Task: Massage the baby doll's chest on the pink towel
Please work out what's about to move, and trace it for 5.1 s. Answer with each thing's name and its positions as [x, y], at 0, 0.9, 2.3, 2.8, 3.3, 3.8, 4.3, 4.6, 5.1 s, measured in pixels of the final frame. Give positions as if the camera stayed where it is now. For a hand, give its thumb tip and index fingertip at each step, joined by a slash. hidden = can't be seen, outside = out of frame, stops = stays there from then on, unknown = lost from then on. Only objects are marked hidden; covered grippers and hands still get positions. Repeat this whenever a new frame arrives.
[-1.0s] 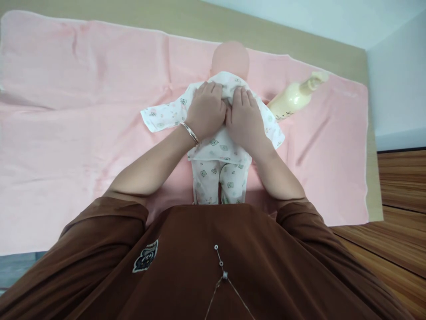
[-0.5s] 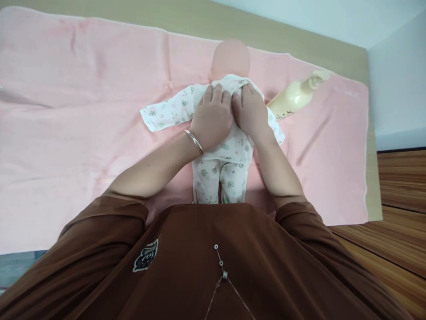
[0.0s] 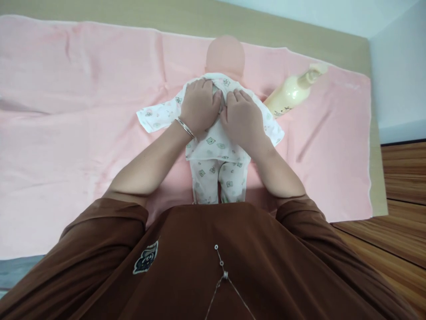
left hand: [219, 92]/[219, 93] [219, 91]/[212, 87] [224, 94]/[223, 94] [229, 102]/[230, 92] [228, 103]/[228, 89] [217, 89]/[216, 90] [220, 90]/[217, 86] [220, 88]/[214, 90] [216, 88]/[215, 88]
right hand: [226, 107]/[227, 101] [225, 93]/[235, 92] [222, 105]/[231, 87] [230, 98]/[236, 87] [235, 92]/[238, 94] [223, 108]/[232, 87] [225, 93]/[236, 92] stops

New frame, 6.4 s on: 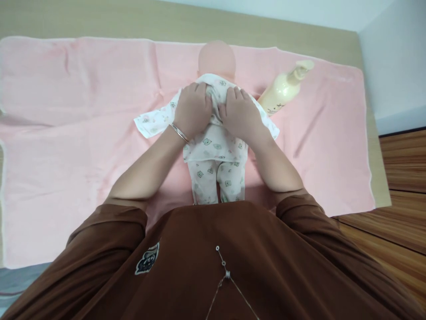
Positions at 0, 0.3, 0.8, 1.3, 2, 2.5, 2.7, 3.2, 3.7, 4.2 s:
left hand: [212, 96]/[213, 91] [223, 104]/[219, 89] [219, 103]/[221, 92] unknown

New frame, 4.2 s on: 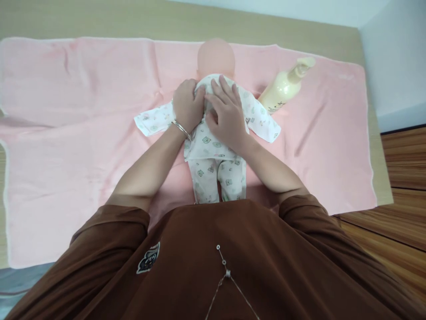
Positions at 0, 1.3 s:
right hand: [213, 110]/[205, 95] [299, 42]/[320, 3]

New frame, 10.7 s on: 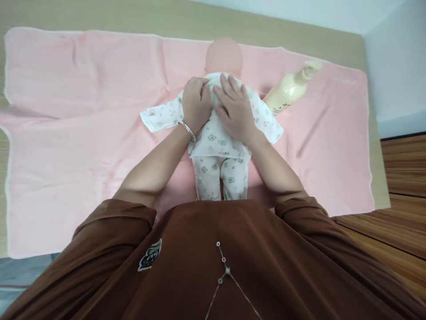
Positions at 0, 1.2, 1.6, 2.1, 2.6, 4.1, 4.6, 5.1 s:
left hand: [207, 84]/[212, 86] [210, 86]/[211, 81] [225, 106]/[228, 86] [217, 97]/[217, 92] [214, 90]/[219, 94] [219, 91]/[224, 92] [227, 106]/[233, 98] [216, 90]/[221, 97]
right hand: [220, 107]/[213, 87] [221, 111]/[217, 88] [235, 93]/[236, 77] [227, 102]/[230, 83] [219, 111]/[224, 90] [225, 101]/[228, 87] [232, 94]/[232, 86] [221, 111]/[226, 89]

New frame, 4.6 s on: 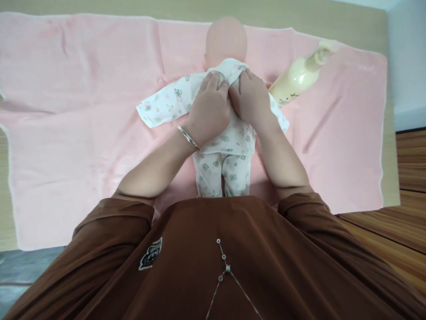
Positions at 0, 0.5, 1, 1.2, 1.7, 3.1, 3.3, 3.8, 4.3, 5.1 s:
left hand: [229, 98]/[235, 88] [216, 80]/[222, 88] [223, 93]/[233, 88] [212, 76]/[217, 90] [217, 80]/[215, 76] [209, 80]/[211, 85] [224, 89]/[225, 83] [220, 85]/[223, 83] [213, 73]/[215, 89] [216, 84]/[220, 84]
right hand: [234, 84]/[235, 75] [222, 103]/[227, 78] [235, 82]/[236, 72] [225, 101]/[230, 76] [227, 83]/[234, 85] [217, 103]/[219, 78] [231, 82]/[233, 78] [230, 88]/[227, 85] [222, 99]/[228, 78] [229, 93]/[237, 72]

